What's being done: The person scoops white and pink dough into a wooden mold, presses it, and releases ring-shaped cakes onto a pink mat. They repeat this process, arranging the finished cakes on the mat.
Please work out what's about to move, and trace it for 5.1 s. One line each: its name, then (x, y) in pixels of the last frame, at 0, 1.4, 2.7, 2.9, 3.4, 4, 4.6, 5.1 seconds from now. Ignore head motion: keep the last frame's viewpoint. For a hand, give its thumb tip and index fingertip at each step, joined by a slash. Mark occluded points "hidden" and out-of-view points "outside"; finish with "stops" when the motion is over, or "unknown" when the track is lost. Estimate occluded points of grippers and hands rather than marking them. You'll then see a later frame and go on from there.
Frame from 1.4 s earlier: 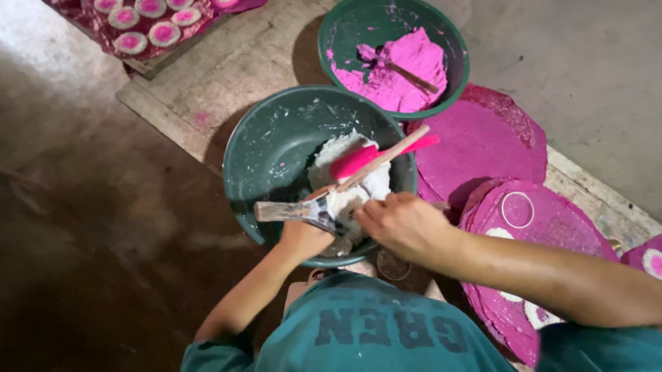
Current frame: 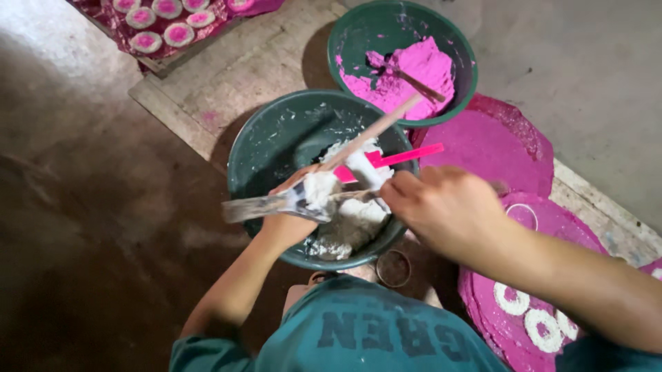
wooden press with brass nozzle for white dough: (310, 193) (285, 146) (262, 173) (370, 218) outside (596, 343) outside outside
wooden-handled dough scraper: (360, 195) (336, 200) (366, 208) (362, 212) (350, 223) stops
thin white guide ring: (521, 219) (521, 219) (521, 219) (521, 219) (521, 219) (521, 219) (521, 219) (513, 263)
round pink mesh mat: (538, 284) (538, 284) (538, 284) (538, 284) (538, 284) (562, 297) (541, 285) (576, 280)
left hand: (329, 198)/(328, 179) (303, 160)/(283, 132) (278, 200)/(284, 185) (353, 259)/(370, 248) outside/(546, 357) (575, 359)/(604, 345) (480, 274)/(465, 244) (506, 283)/(526, 231)
right hand: (411, 206)/(396, 191) (368, 216)/(357, 200) (380, 221)/(367, 198) (409, 234)/(427, 172) outside outside outside outside

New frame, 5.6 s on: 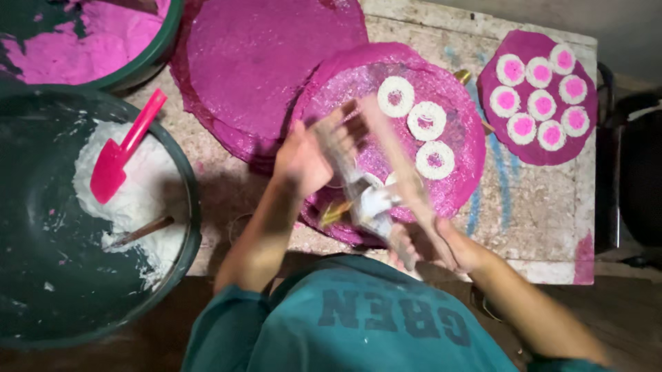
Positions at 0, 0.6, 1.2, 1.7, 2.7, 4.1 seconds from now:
wooden press with brass nozzle for white dough: (378, 191) (356, 147) (339, 130) (355, 150) (542, 168) (413, 109)
thin white guide ring: (322, 163) (325, 163) (325, 163) (325, 163) (388, 136) (391, 135)
left hand: (329, 125)/(356, 104) (271, 93)/(282, 89) (258, 75)/(273, 79) (283, 90)/(303, 87) (386, 160)/(395, 108) (349, 42)/(362, 64)
right hand: (448, 217)/(394, 241) (407, 156)/(403, 193) (380, 148)/(380, 161) (407, 161)/(404, 188) (573, 224)/(504, 195) (444, 124)/(449, 141)

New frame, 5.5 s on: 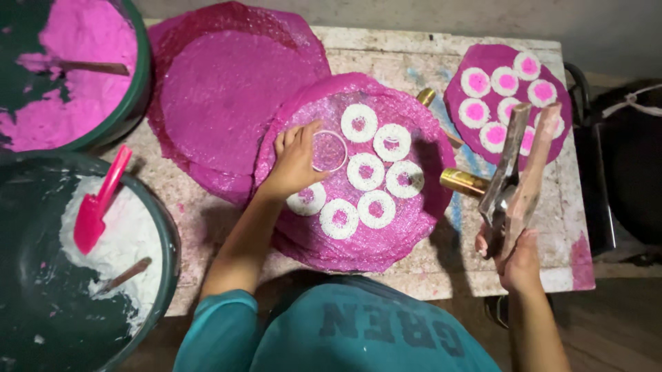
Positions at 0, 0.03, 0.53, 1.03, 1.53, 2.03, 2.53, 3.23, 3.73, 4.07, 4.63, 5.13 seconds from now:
wooden press with brass nozzle for white dough: (507, 188) (507, 190) (334, 329) outside outside outside outside (2, 315) outside outside outside outside
wooden-handled dough scraper: (125, 276) (125, 276) (125, 276) (125, 276) (106, 274) (89, 272) (94, 272) (73, 254) (23, 307) (23, 310) (51, 274) (87, 280)
thin white guide ring: (327, 151) (327, 152) (305, 155) stops
left hand: (335, 178)/(321, 122) (334, 177)/(319, 119) (398, 330)/(398, 326) (267, 339)/(280, 330) outside outside outside (29, 322)/outside (9, 319)/outside (22, 305)/outside outside outside
right hand: (537, 230)/(485, 224) (537, 231)/(485, 225) (397, 324)/(394, 260) outside outside (102, 283)/(92, 281) (113, 287)/(117, 282) (57, 265)/(59, 257) (23, 325)/(11, 315) (14, 335)/outside (44, 305)/(22, 293) (83, 306)/(57, 295)

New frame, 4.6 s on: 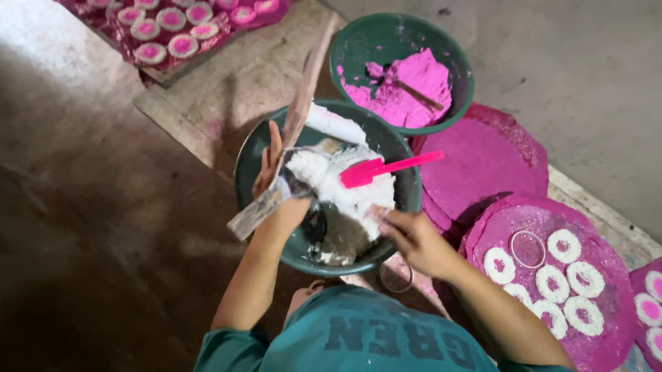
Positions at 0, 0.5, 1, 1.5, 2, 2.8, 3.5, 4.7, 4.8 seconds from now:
wooden press with brass nozzle for white dough: (290, 165) (267, 140) (468, 278) outside (633, 347) outside (604, 324) (585, 275) (585, 272)
wooden-handled dough scraper: (357, 206) (349, 223) (365, 252) stops
left hand: (318, 176)/(298, 135) (291, 151)/(280, 144) (439, 301)/(454, 277) outside/(576, 366) (567, 255)/(569, 231) (507, 308)/(523, 253) (574, 235)/(618, 243) (544, 202)/(554, 214) (540, 199)/(553, 211)
right hand: (382, 226)/(374, 209) (373, 241)/(360, 221) (581, 265)/(563, 183) outside outside outside outside (623, 316)/(600, 331) (618, 312)/(594, 323)

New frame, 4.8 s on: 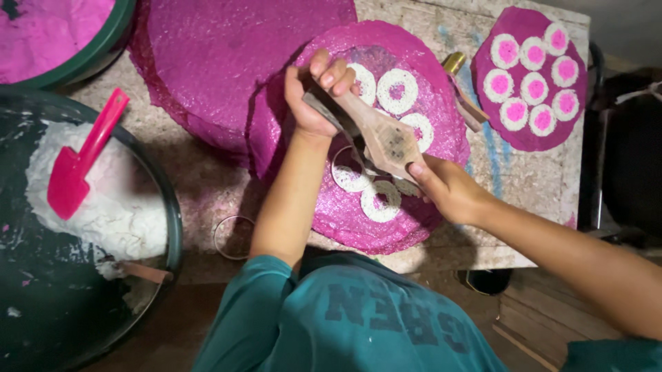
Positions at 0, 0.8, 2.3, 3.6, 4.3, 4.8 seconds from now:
wooden press with brass nozzle for white dough: (375, 134) (489, 169) (331, 144) (325, 141) (475, 162) (482, 167)
thin white guide ring: (352, 167) (358, 167) (295, 165) (295, 165) (313, 161) (314, 162)
left hand: (294, 65)/(314, 76) (355, 195)/(358, 133) (208, 78)/(248, 95) (233, 94)/(261, 103) (330, 171)/(332, 160) (325, 162)/(328, 161)
right hand: (415, 163)/(409, 174) (532, 222)/(474, 214) (379, 150)/(388, 185) (378, 145)/(383, 163) (494, 210)/(449, 201) (499, 212)/(454, 204)

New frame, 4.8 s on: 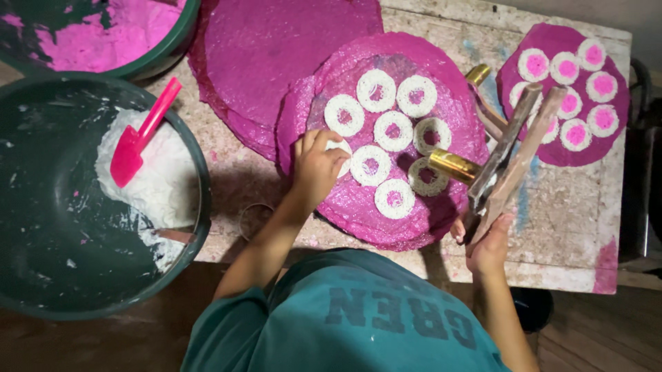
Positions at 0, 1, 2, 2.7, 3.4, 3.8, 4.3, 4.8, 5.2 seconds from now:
wooden press with brass nozzle for white dough: (496, 168) (506, 176) (221, 28) (241, 33) stops
wooden press with brass nozzle for pink dough: (486, 103) (486, 103) (486, 103) (476, 94) (366, 143) (328, 131) (326, 123) (353, 91) (273, 256)
thin white guide ring: (333, 158) (341, 162) (252, 231) (259, 237) (269, 247) stops
left hand: (344, 160)/(346, 159) (349, 184)/(330, 129) (272, 249)/(238, 210) (310, 207)/(299, 174) (299, 43)/(317, 60) (270, 64)/(280, 90) (276, 67)/(285, 80) (310, 157)/(298, 110) (311, 221)/(313, 170)
right hand: (514, 214)/(470, 207) (517, 222)/(470, 217) (217, 75)/(235, 52) (475, 119)/(483, 100) (417, 137)/(404, 166) (369, 137)/(374, 149) (369, 129)/(371, 148) (399, 116)/(381, 128) (371, 241)/(383, 188)

